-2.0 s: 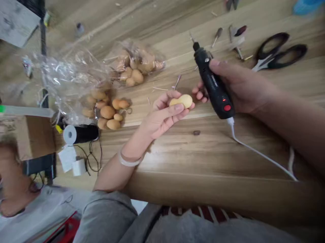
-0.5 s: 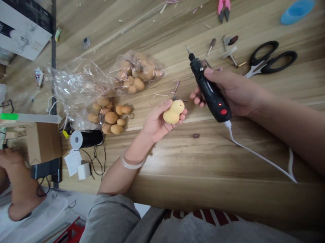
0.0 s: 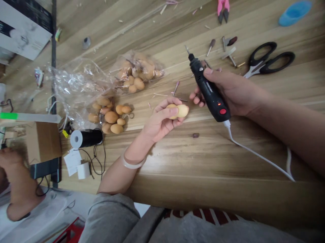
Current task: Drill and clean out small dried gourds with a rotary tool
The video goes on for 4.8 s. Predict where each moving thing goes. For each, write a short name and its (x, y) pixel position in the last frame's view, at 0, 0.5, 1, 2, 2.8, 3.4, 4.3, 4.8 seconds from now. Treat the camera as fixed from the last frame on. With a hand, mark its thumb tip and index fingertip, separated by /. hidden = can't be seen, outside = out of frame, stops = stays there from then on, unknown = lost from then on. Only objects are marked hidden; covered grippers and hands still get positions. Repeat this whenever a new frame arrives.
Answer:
small pale yellow gourd: (178, 111) (178, 112) (177, 112) (173, 109) (169, 112) (164, 112) (163, 110) (168, 112)
black corded rotary tool: (209, 89) (209, 89) (209, 88) (208, 91) (204, 94) (204, 94) (204, 94) (193, 101)
left hand: (182, 107)/(178, 104) (185, 116)/(178, 106) (187, 118)/(176, 111) (176, 109)/(167, 107) (168, 110)/(164, 107) (162, 96)/(164, 104) (163, 93)/(165, 102) (172, 100)/(171, 105)
right hand: (202, 71)/(195, 92) (202, 70)/(196, 92) (202, 71)/(195, 92) (199, 74)/(193, 91) (194, 85)/(194, 96) (194, 86)/(195, 95) (194, 85)/(194, 94) (189, 112)/(179, 93)

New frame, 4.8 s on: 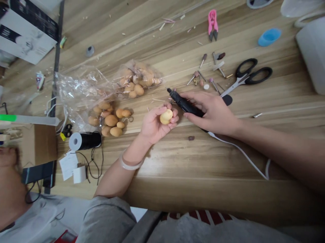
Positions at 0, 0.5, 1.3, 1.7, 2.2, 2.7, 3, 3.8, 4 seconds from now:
small pale yellow gourd: (166, 117) (167, 116) (168, 116) (169, 116) (173, 118) (172, 118) (174, 120) stops
left hand: (170, 105)/(169, 110) (169, 105)/(170, 107) (170, 98)/(171, 107) (168, 98)/(171, 109) (174, 104)/(174, 111) (174, 105)/(173, 111) (177, 106)/(177, 112) (172, 105)/(173, 111) (172, 105)/(174, 112)
right hand: (185, 117)/(176, 99) (200, 91)/(195, 90) (222, 81)/(223, 82) (175, 123)/(182, 123) (177, 120)/(182, 121) (186, 118)/(178, 123) (185, 123)/(181, 131) (188, 115)/(198, 120) (194, 116)/(194, 127)

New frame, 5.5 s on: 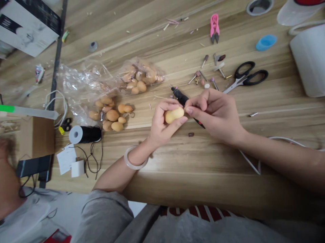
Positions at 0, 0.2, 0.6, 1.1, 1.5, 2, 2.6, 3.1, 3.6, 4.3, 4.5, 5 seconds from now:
left hand: (187, 123)/(179, 110) (188, 125)/(177, 113) (188, 128)/(176, 116) (187, 128)/(174, 116) (184, 125)/(176, 113) (186, 125)/(176, 114) (188, 126)/(176, 116) (185, 121)/(172, 114) (187, 127)/(174, 115) (171, 109)/(171, 104) stops
right hand: (184, 110)/(205, 113) (183, 113)/(205, 113) (182, 115)/(204, 114) (183, 115)/(207, 114) (187, 112)/(215, 123) (188, 113)/(213, 123) (187, 114)/(214, 120) (187, 110)/(213, 115) (187, 110)/(211, 119) (193, 104)/(220, 110) (190, 105)/(217, 111) (191, 105)/(219, 112)

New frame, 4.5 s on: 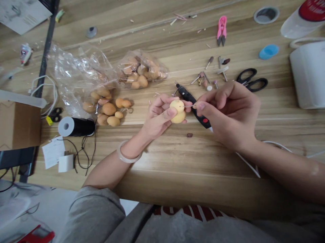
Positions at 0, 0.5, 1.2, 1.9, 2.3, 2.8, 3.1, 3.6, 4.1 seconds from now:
small pale yellow gourd: (178, 111) (178, 111) (176, 110) (177, 112) (178, 113) (177, 116) (176, 115) (176, 117) (174, 119)
thin cleaning pick: (190, 106) (192, 105) (186, 108) (187, 110) (188, 111) stops
left hand: (176, 110)/(177, 103) (176, 110)/(176, 102) (187, 120)/(173, 108) (188, 121)/(174, 110) (188, 123)/(174, 112) (189, 126)/(174, 116) (189, 124)/(176, 116) (189, 132)/(180, 116) (190, 134)/(178, 118)
right hand: (196, 104)/(222, 113) (196, 105)/(225, 114) (189, 108)/(211, 110) (189, 110)/(211, 108) (189, 111)/(211, 111) (187, 112)/(209, 110) (186, 112)/(206, 110) (185, 113)/(205, 111) (186, 109)/(203, 107)

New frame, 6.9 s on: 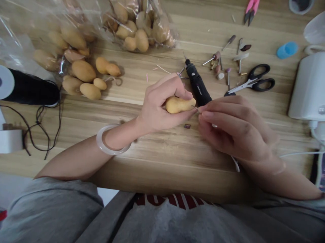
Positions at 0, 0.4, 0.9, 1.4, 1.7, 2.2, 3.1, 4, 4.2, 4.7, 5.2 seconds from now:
small pale yellow gourd: (180, 105) (182, 108) (180, 107) (180, 107) (180, 108) (179, 105) (182, 108) (165, 77) (160, 70) (157, 78) (154, 72)
black corded rotary tool: (201, 90) (201, 90) (201, 90) (201, 90) (201, 90) (201, 90) (201, 90) (201, 90) (201, 90) (203, 84) (198, 118)
left hand: (194, 121)/(186, 103) (200, 121)/(187, 105) (198, 117)/(184, 106) (195, 108)/(181, 108) (193, 107)/(182, 108) (194, 108)/(184, 107) (196, 118)/(187, 108) (170, 59)/(169, 70) (166, 64)/(172, 70) (159, 62)/(163, 72) (169, 79)/(160, 59)
right hand: (191, 119)/(202, 120) (198, 117)/(195, 121) (197, 119)/(193, 123) (199, 116)/(191, 122) (198, 115)/(192, 121) (195, 115)/(188, 122) (200, 110)/(209, 115) (232, 71)/(236, 59) (221, 85)/(220, 78) (199, 109)/(200, 104) (200, 159)/(197, 102)

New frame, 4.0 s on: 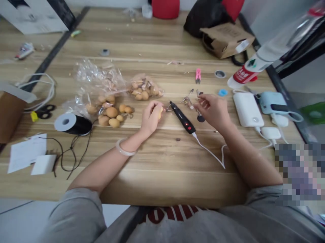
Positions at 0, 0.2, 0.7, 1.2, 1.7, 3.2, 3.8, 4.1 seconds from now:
small pale yellow gourd: (160, 111) (158, 108) (156, 112) (154, 109) (161, 112) stops
black corded rotary tool: (183, 118) (183, 118) (183, 113) (183, 131) (184, 135) (183, 139) stops
left hand: (162, 103)/(162, 108) (161, 106)/(164, 108) (157, 105)/(159, 109) (163, 112)/(157, 103) (171, 118)/(163, 110) (172, 118)/(164, 116) (169, 118)/(164, 116) (169, 117)/(163, 116)
right hand: (196, 105)/(196, 100) (192, 113)/(191, 109) (184, 127)/(183, 124) (188, 155)/(180, 122) (190, 155)/(180, 124) (187, 156)/(177, 129) stops

